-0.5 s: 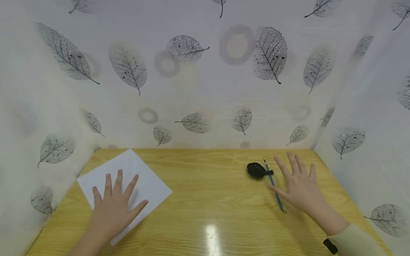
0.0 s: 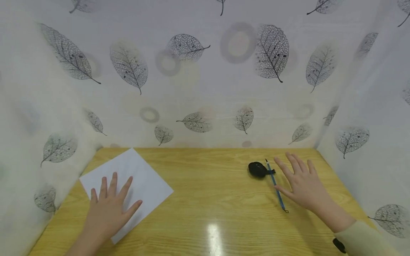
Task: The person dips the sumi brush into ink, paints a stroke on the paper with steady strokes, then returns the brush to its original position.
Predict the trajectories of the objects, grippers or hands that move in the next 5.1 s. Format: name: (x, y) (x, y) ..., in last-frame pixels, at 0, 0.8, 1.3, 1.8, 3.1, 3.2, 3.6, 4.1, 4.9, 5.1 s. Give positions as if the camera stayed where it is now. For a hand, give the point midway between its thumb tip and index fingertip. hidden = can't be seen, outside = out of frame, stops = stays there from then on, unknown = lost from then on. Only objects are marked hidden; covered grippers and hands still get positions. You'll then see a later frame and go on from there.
white sheet of paper: (126, 191) (126, 191) (126, 191) (126, 191) (126, 191) (126, 191) (128, 192) (130, 192) (139, 195) (142, 195)
left hand: (137, 190) (131, 196) (128, 200) (128, 202) (126, 208) (126, 207) unknown
right hand: (274, 172) (275, 177) (274, 182) (276, 186) (274, 188) (274, 188) (273, 187) (274, 188) (272, 183) (271, 182)

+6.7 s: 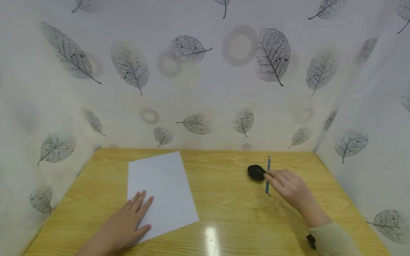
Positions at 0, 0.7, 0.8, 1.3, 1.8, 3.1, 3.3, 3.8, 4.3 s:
white sheet of paper: (162, 194) (171, 193) (174, 193) hidden hidden (208, 189) stops
blue sumi brush: (268, 176) (269, 172) (269, 171) (277, 169) (283, 167) (282, 166) (282, 167) (284, 167) (290, 165)
right hand: (268, 175) (269, 171) (270, 171) (274, 168) (281, 166) (280, 166) (280, 167) (283, 166) (290, 164)

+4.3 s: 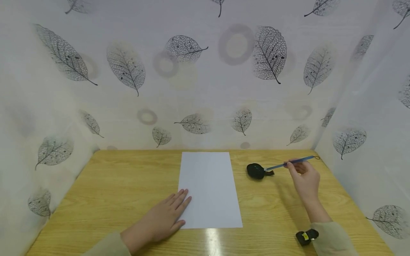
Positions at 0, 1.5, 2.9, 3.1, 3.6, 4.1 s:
blue sumi brush: (289, 164) (295, 164) (298, 163) (298, 162) (290, 159) (279, 157)
right hand: (288, 162) (296, 161) (300, 161) (299, 160) (291, 157) (280, 156)

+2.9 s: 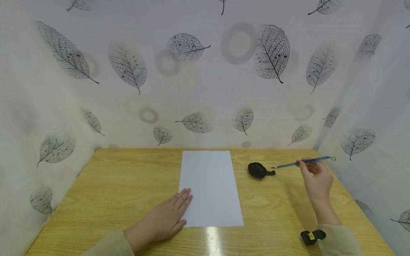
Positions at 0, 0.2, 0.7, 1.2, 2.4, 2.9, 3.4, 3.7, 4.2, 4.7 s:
blue sumi brush: (300, 163) (300, 162) (292, 159) (281, 156) (250, 155) (237, 159) (229, 161) (225, 162) (221, 163) (216, 165)
right hand: (302, 161) (301, 160) (293, 157) (282, 155) (253, 154) (238, 158) (230, 160) (226, 161) (221, 162) (216, 163)

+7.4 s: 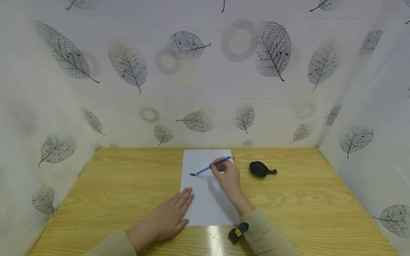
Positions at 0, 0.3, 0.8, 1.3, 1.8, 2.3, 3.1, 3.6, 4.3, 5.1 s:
blue sumi brush: (213, 166) (213, 166) (213, 166) (217, 166) (221, 165) (227, 165) (237, 165) (242, 166) (247, 166) (250, 168)
right hand: (211, 165) (211, 165) (213, 165) (216, 165) (220, 164) (226, 164) (238, 164) (242, 165) (246, 165) (249, 166)

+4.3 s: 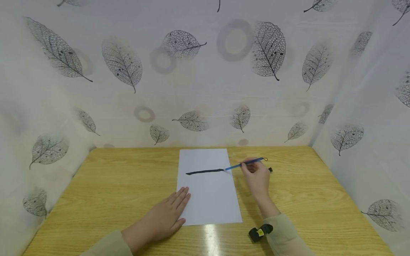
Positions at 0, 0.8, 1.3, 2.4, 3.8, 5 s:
blue sumi brush: (243, 164) (246, 167) (245, 165) (251, 161) (270, 159) (268, 167)
right hand: (242, 163) (245, 165) (244, 164) (251, 160) (268, 158) (265, 167)

